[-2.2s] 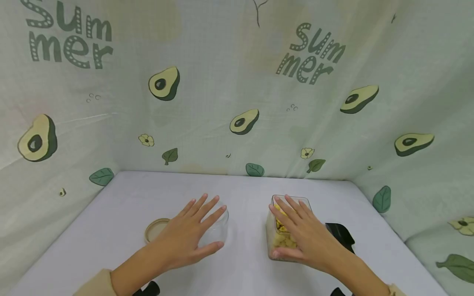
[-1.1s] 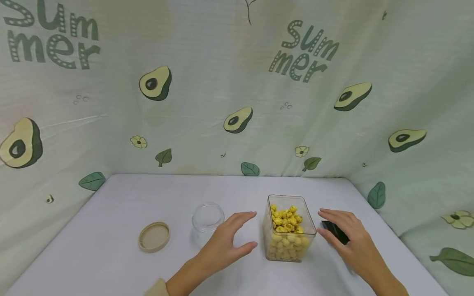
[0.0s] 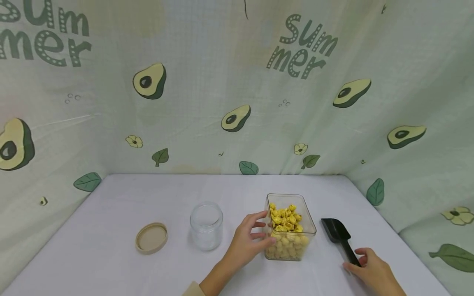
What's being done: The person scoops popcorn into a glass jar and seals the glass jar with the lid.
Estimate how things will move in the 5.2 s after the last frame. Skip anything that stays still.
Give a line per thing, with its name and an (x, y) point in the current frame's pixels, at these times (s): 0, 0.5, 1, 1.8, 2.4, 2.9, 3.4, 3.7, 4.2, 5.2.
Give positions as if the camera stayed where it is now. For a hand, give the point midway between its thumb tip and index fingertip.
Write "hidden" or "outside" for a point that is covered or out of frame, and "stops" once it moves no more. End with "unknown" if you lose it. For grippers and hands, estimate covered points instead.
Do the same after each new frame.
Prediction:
black plastic scoop: (341, 238) (342, 238) (342, 238) (346, 231) (336, 198) (322, 186) (323, 195) (323, 199) (317, 203) (303, 211)
left hand: (274, 227) (275, 230) (274, 231) (272, 239) (273, 229) (272, 228) (272, 230) (272, 230) (271, 230) (272, 226)

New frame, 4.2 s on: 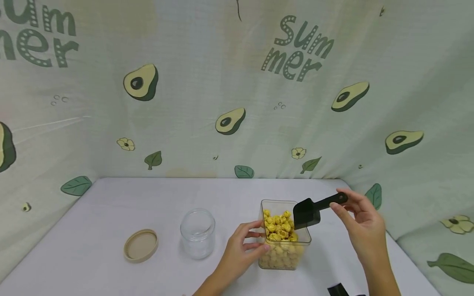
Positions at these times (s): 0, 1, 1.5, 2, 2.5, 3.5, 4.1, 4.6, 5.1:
black plastic scoop: (315, 208) (301, 216) (298, 219) (296, 221) (294, 221) (291, 221) (293, 219) (295, 218) (289, 221)
right hand: (340, 200) (320, 201) (320, 209) (322, 213) (319, 211) (307, 215) (312, 212) (315, 211) (308, 213)

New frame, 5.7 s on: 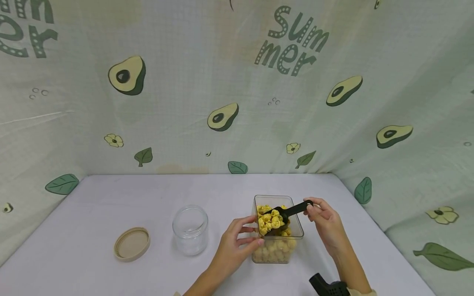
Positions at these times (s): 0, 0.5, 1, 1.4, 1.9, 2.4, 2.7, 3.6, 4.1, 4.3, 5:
black plastic scoop: (286, 214) (286, 212) (286, 213) (288, 216) (289, 212) (293, 211) (288, 212) (290, 211) (290, 213) (291, 210) (296, 205)
scoopful of yellow popcorn: (271, 221) (271, 220) (271, 221) (272, 225) (272, 217) (275, 218) (272, 219) (273, 217) (272, 220) (273, 216) (280, 207)
right hand: (309, 206) (309, 206) (309, 206) (310, 210) (313, 207) (317, 206) (312, 207) (314, 207) (313, 209) (316, 207) (325, 203)

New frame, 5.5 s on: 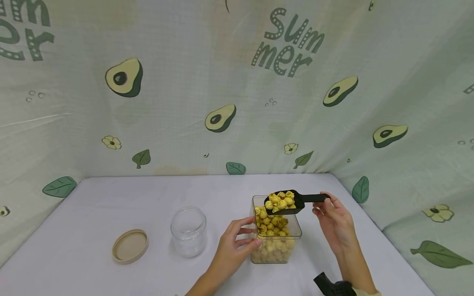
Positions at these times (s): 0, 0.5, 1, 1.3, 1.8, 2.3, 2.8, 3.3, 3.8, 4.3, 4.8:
black plastic scoop: (296, 200) (298, 199) (298, 197) (297, 197) (295, 197) (288, 198) (282, 195) (271, 189) (248, 191) (232, 194) (223, 195)
scoopful of yellow popcorn: (280, 201) (282, 199) (282, 197) (281, 197) (279, 196) (272, 197) (266, 195) (255, 188) (233, 192) (216, 195) (210, 197)
left hand: (260, 231) (260, 231) (255, 227) (248, 220) (221, 217) (180, 220) (169, 229) (174, 231) stops
right hand: (327, 199) (329, 197) (329, 197) (328, 197) (327, 197) (320, 198) (314, 195) (304, 189) (279, 188) (262, 188) (253, 189)

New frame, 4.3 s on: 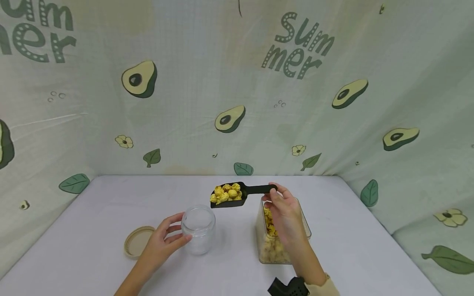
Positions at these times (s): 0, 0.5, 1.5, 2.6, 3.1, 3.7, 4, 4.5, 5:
black plastic scoop: (241, 192) (233, 193) (227, 200) (232, 199) (266, 186) (299, 180) (309, 180) (314, 184) (312, 190)
scoopful of yellow popcorn: (226, 193) (219, 196) (214, 205) (201, 239) stops
left hand: (187, 228) (187, 228) (188, 227) (188, 228) (187, 229) (186, 225) (190, 222) (247, 231) (267, 226)
right hand: (271, 188) (262, 188) (252, 193) (260, 191) (300, 182) (337, 178) (348, 179) (353, 180) (344, 184)

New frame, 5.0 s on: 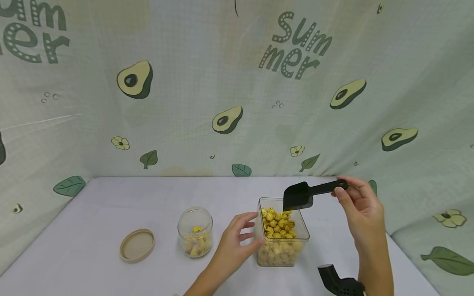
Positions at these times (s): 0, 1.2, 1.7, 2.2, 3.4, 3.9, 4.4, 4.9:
black plastic scoop: (310, 192) (297, 207) (294, 202) (293, 206) (294, 209) (289, 206) (289, 207) (293, 204)
right hand: (342, 186) (301, 197) (297, 199) (300, 200) (308, 196) stops

